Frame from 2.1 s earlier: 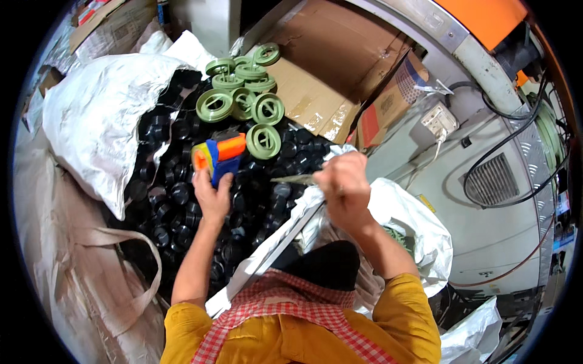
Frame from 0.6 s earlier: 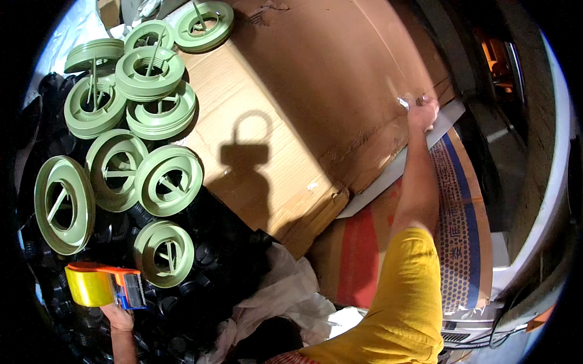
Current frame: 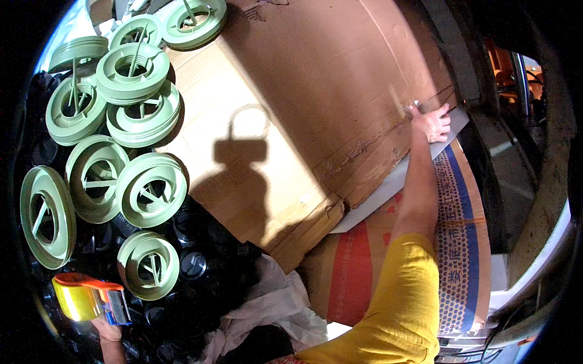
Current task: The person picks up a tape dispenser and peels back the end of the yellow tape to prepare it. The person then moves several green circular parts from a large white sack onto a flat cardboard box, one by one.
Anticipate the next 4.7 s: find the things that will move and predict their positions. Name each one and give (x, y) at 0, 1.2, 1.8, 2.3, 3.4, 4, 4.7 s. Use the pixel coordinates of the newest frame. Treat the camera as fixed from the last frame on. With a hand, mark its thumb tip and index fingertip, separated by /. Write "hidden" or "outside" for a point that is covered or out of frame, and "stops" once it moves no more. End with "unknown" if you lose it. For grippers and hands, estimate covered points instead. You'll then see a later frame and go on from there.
orange and blue tape dispenser with yellow tape: (90, 298) (87, 299) (87, 298) (95, 277) outside outside outside
left hand: (111, 304)/(94, 286) (110, 304)/(97, 288) (110, 302)/(96, 286) (99, 282)/(89, 272) outside outside outside
right hand: (415, 108)/(439, 109) (392, 92)/(419, 100) (394, 89)/(424, 100) (368, 79)/(400, 90) unknown

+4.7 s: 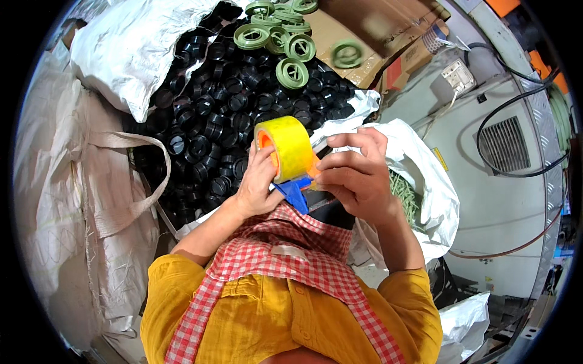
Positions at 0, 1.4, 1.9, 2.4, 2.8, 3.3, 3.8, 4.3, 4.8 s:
orange and blue tape dispenser with yellow tape: (290, 158) (282, 133) (272, 86) (252, 76) (246, 110) (263, 134) (258, 138) stops
strip of clear yellowish tape: hidden (323, 176) (313, 181) (366, 58) (365, 12) (402, 14) (418, 24) (413, 7) (417, 24)
left hand: (290, 180)/(292, 157) (287, 153)/(274, 142) (282, 101)/(281, 99) (257, 90)/(250, 80) (250, 108)/(242, 98) (266, 132)/(262, 122) (260, 136)/(258, 126) stops
right hand: (323, 185)/(323, 179) (337, 183)/(336, 180) (334, 177)/(328, 179) (365, 62)/(377, 51) (371, 8)/(381, 8) (406, 12)/(416, 13) (425, 19)/(434, 21) (420, 7)/(430, 10) (424, 25)/(435, 29)

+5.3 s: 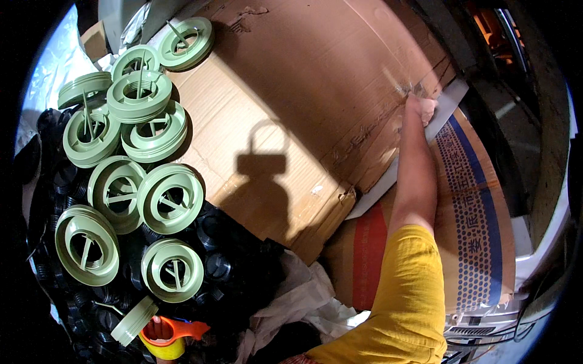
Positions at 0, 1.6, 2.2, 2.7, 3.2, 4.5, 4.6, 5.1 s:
orange and blue tape dispenser with yellow tape: (170, 336) (171, 335) (173, 333) (174, 332) (175, 319) (166, 305) (165, 299) (164, 296)
left hand: (168, 323)/(160, 318) (173, 322)/(157, 317) (172, 320)/(158, 316) (174, 319)/(162, 314) (175, 309)/(166, 305) (171, 298)/(160, 289) (168, 295)/(157, 284) (162, 311)/(159, 302)
right hand: (409, 91)/(428, 103) (400, 80)/(424, 94) (388, 73)/(421, 76) (363, 89)/(393, 90) (351, 88)/(383, 84) (197, 180)/(213, 158) (192, 237)/(199, 213) (268, 361)/(264, 348)

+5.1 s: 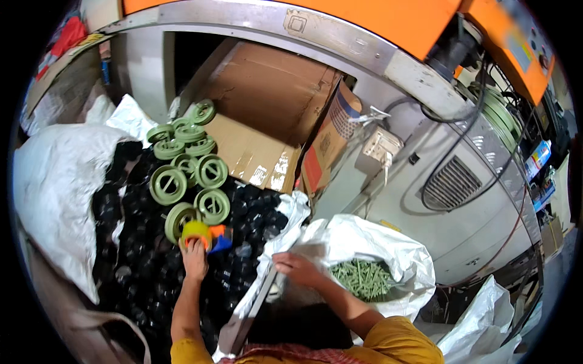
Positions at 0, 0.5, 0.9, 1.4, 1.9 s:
orange and blue tape dispenser with yellow tape: (205, 238) (222, 313) (246, 345) (252, 356) (256, 348)
left hand: (203, 253)/(201, 243) (238, 338)/(225, 322) (257, 363)/(247, 355) outside (262, 363)/(258, 357)
right hand: (274, 266)/(272, 257) (277, 325)/(270, 309) outside/(294, 316) outside/(327, 348) (322, 318)/(319, 308)

